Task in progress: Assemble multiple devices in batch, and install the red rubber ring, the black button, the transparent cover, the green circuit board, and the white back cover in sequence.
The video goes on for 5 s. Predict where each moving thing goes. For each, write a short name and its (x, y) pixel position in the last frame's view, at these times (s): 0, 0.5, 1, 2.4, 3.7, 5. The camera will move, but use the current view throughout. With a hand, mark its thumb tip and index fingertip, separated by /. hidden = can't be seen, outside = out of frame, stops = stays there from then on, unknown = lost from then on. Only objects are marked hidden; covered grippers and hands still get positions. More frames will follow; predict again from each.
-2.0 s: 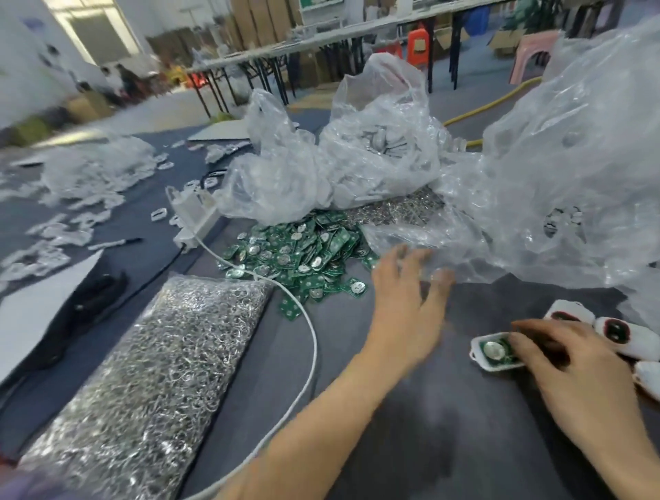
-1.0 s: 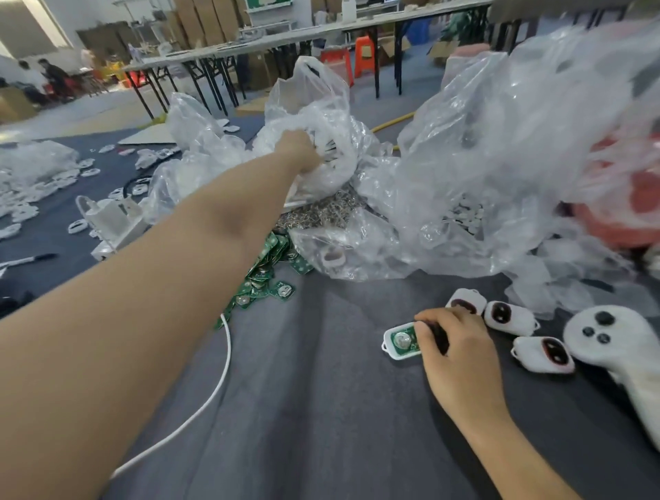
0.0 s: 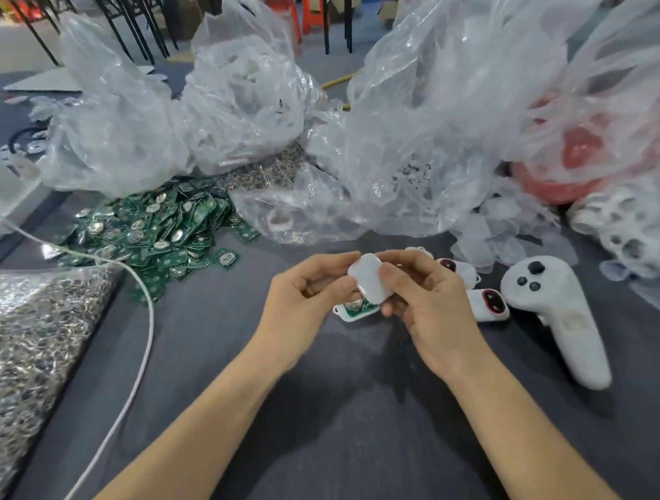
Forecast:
white casing with green circuit board: (357, 308) (357, 308) (357, 308) (355, 308) (367, 307) (368, 293)
white back cover: (369, 277) (356, 265) (355, 293) (359, 302) (371, 301) (371, 289)
left hand: (353, 279)/(359, 256) (334, 269)/(337, 260) (346, 273)/(346, 246) (351, 318)/(354, 286) (366, 323)/(360, 290) (360, 294)/(367, 291)
right hand: (380, 265)/(374, 258) (373, 287)/(365, 246) (353, 321)/(343, 275) (352, 325)/(350, 291) (369, 316)/(356, 284) (381, 276)/(367, 273)

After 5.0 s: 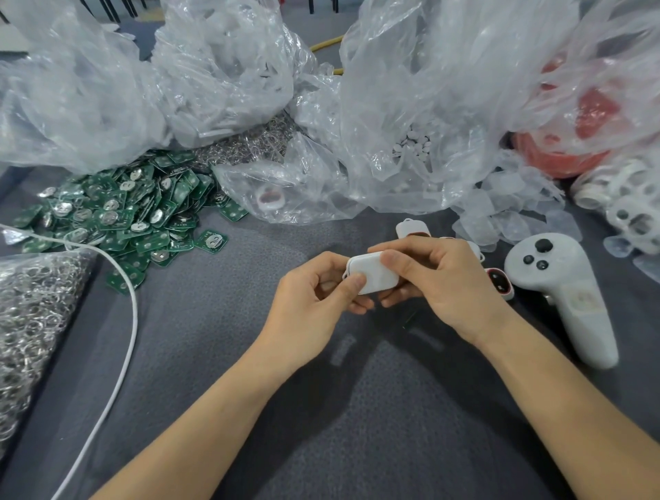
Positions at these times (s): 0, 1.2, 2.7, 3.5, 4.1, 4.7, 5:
white casing with green circuit board: (371, 276) (356, 274) (366, 290) (366, 289) (366, 295) stops
white back cover: (372, 271) (356, 270) (367, 285) (411, 229) (373, 262) (360, 265) (369, 271)
left hand: (361, 277)/(369, 274) (355, 271)/(359, 259) (363, 306)/(359, 265) (363, 305)/(361, 267) (363, 260)/(354, 229) (341, 263)/(349, 251) (373, 295)/(364, 246)
right hand: (384, 258)/(368, 254) (355, 286)/(354, 247) (369, 303)/(361, 267) (419, 233)/(410, 203) (373, 282)/(361, 238) (373, 272)/(367, 235) (382, 274)/(377, 256)

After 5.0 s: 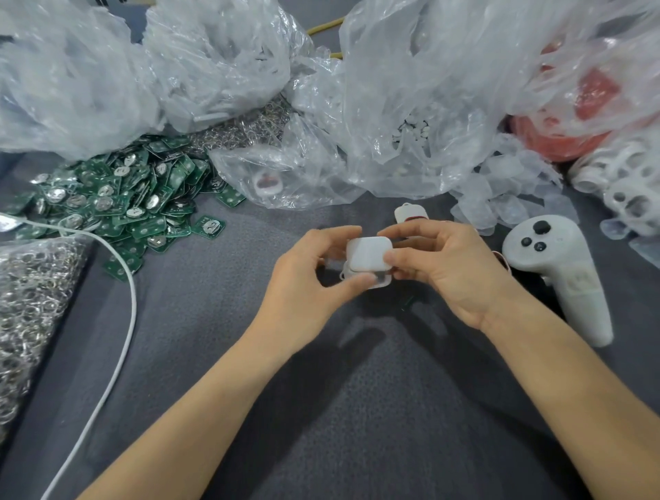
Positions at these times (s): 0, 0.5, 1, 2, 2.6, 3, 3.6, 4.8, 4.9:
white casing with green circuit board: (368, 279) (368, 279) (367, 277) (366, 276) (367, 276) (366, 257) (365, 252) (363, 245) (359, 246)
white back cover: (369, 254) (370, 270) (368, 270) (368, 271) (368, 270) (367, 250) (365, 248) hidden hidden
left hand: (373, 278)/(363, 229) (372, 291)/(361, 255) (376, 290)/(359, 255) (376, 283)/(365, 247) (361, 276)/(364, 259) (354, 252)/(363, 248) (358, 260)/(365, 238) (361, 260)/(373, 240) (357, 259)/(366, 246)
right hand: (382, 257)/(377, 238) (382, 267)/(373, 246) (378, 258)/(366, 236) (365, 277)/(361, 249) (366, 271)/(363, 253) (368, 253)/(364, 237) (371, 243)/(368, 228) (368, 244)/(362, 223) (364, 247)/(356, 221)

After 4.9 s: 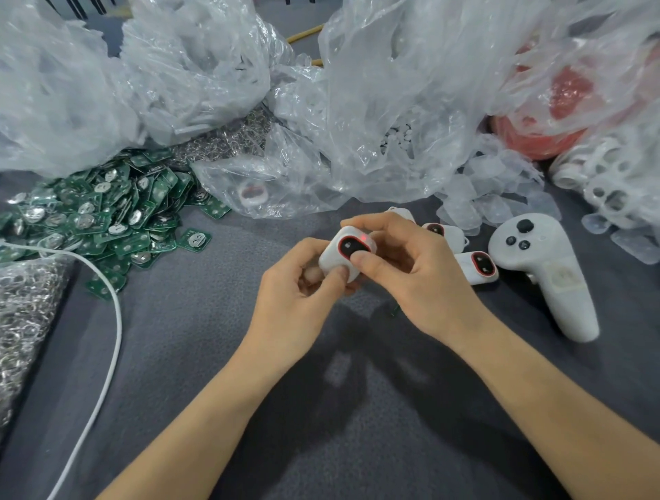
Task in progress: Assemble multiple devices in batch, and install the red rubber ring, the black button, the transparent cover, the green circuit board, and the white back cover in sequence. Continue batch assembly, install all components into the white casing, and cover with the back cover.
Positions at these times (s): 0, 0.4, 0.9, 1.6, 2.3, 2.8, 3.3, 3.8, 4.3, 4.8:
white casing with green circuit board: (345, 254) (355, 265) (365, 276) (348, 277) (350, 260) (371, 280) stops
white back cover: hidden hidden hidden (346, 276) (349, 259) (370, 278) stops
assembled white key fob device: (400, 213) (400, 213) (400, 213) (400, 213) (400, 213) (400, 213) (400, 213) (395, 219) (361, 228) (318, 278)
assembled white key fob device: (447, 236) (447, 236) (447, 236) (447, 236) (447, 236) (447, 236) (438, 238) (436, 232) (439, 231) (444, 279)
assembled white key fob device: (476, 267) (476, 267) (468, 263) (460, 217) (429, 218) (411, 287) (406, 292) stops
left hand: (345, 267)/(353, 254) (348, 280)/(355, 277) (354, 287)/(370, 269) (357, 257)/(373, 227) (372, 274)/(359, 221) (337, 273)/(356, 263) (327, 252)/(358, 229) (395, 223)/(400, 213) (346, 214)/(368, 200) (324, 252)/(315, 244)
right hand: (351, 255)/(342, 229) (349, 256)/(347, 256) (429, 272)/(442, 240) (466, 232)/(404, 185) (434, 217)/(410, 217) (398, 272)/(387, 259) (425, 241)/(423, 210) (445, 216)/(419, 204) (449, 222)/(428, 203) (456, 256)/(437, 252)

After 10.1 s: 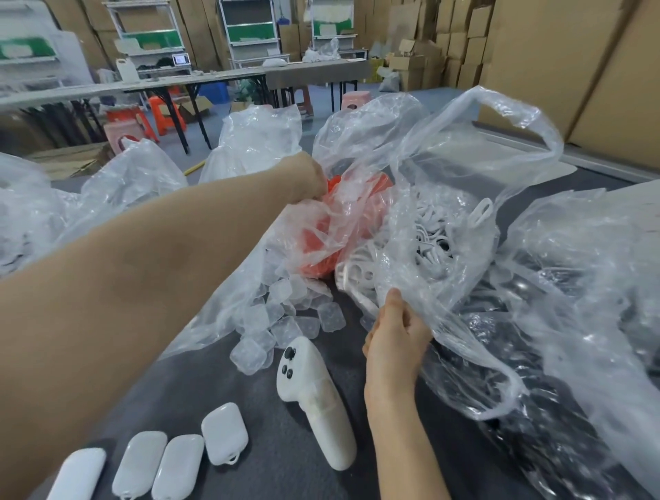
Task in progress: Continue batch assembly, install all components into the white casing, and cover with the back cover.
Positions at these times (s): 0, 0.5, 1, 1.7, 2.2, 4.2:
empty white casing with button hole: hidden hidden hidden (252, 247) outside outside
red rubber ring: hidden hidden hidden hidden (23, 449) (77, 437)
right hand: (392, 287)/(370, 322) (391, 285)/(372, 309) (388, 286)/(367, 311) (350, 285)/(340, 297) (39, 460)/(15, 465) (54, 457)/(85, 450)

